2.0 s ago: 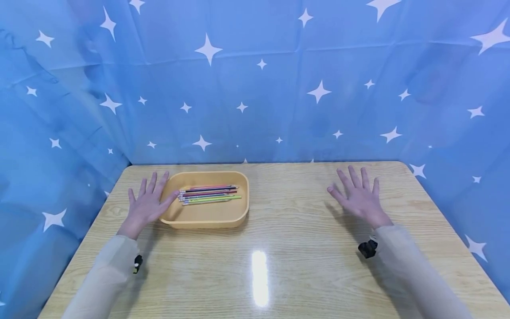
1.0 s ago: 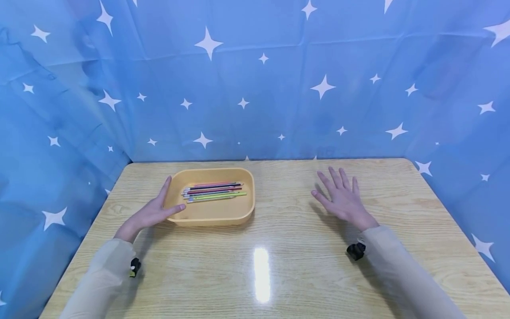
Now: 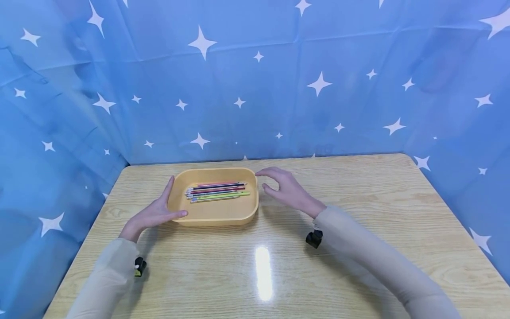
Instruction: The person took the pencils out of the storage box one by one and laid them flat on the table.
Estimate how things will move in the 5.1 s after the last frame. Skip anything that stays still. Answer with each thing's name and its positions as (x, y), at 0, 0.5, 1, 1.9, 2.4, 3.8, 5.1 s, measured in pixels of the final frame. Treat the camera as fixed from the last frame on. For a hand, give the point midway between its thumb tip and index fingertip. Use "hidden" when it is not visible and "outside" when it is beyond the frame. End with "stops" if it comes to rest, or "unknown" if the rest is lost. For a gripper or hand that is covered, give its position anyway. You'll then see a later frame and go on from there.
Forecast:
tan wooden pencil: (216, 199) (216, 199) (216, 199) (216, 199) (215, 197) (214, 212) (215, 204)
right hand: (265, 181) (242, 186) (228, 196) (219, 197) (219, 203) (223, 207) (218, 205)

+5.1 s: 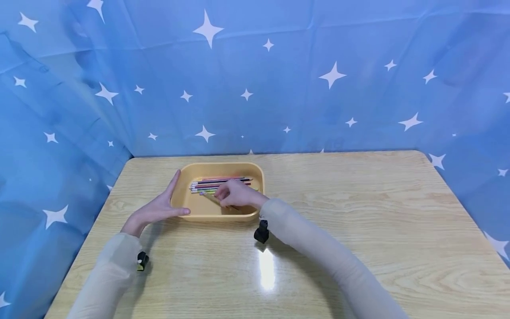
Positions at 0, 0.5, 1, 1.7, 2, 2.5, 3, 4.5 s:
tan wooden pencil: (221, 204) (230, 192) (249, 188) (298, 187) (317, 190) (334, 193) stops
right hand: (223, 201) (231, 191) (252, 187) (302, 184) (321, 187) (338, 190) (341, 190) (332, 182)

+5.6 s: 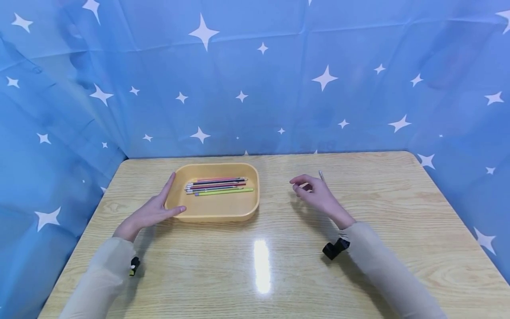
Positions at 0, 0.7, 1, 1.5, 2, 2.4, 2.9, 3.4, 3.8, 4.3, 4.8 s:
lime green pencil: (224, 191) (224, 191) (224, 191) (224, 191) (224, 191) (224, 191) (224, 191) (223, 196) (222, 202) stops
right hand: (299, 185) (267, 179) (254, 180) (239, 183) (230, 186) (225, 188) (227, 191) (226, 197) (226, 199) (224, 199) (221, 199)

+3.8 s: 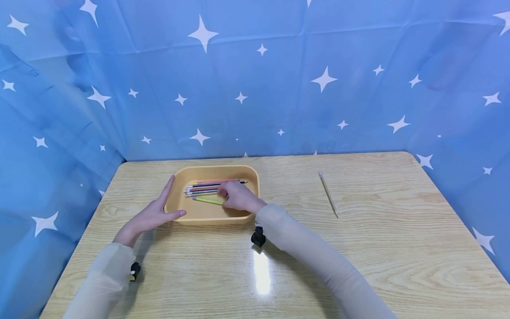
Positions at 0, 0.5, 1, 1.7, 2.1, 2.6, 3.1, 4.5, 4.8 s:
lime green pencil: (222, 204) (221, 205) (219, 201) (225, 191) (238, 187) (264, 191) (289, 196) (339, 195) (339, 196)
right hand: (226, 201) (224, 201) (221, 201) (229, 187) (240, 183) (267, 184) (293, 190) (342, 190) (343, 189)

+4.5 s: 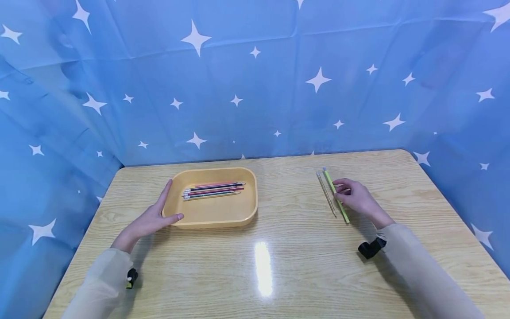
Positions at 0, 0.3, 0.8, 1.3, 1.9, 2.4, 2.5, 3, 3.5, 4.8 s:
right hand: (340, 189) (341, 189) (338, 189) (339, 190) (339, 186) (319, 186) (314, 185) (291, 183) (269, 178) (224, 195)

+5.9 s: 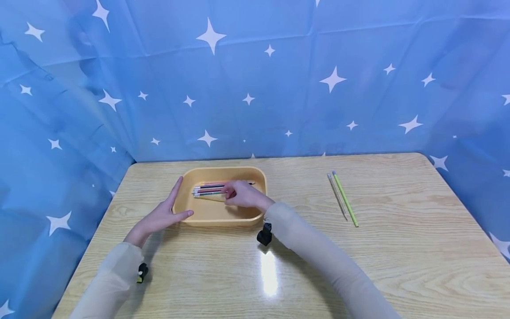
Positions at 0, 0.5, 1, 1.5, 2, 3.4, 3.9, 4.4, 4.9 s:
pale yellow wooden pencil: (222, 200) (223, 205) (221, 208) (220, 199) (225, 187) (283, 188) (305, 191) (324, 194) (330, 193)
right hand: (229, 199) (228, 204) (228, 206) (226, 202) (231, 189) (291, 189) (314, 192) (331, 193) (338, 194)

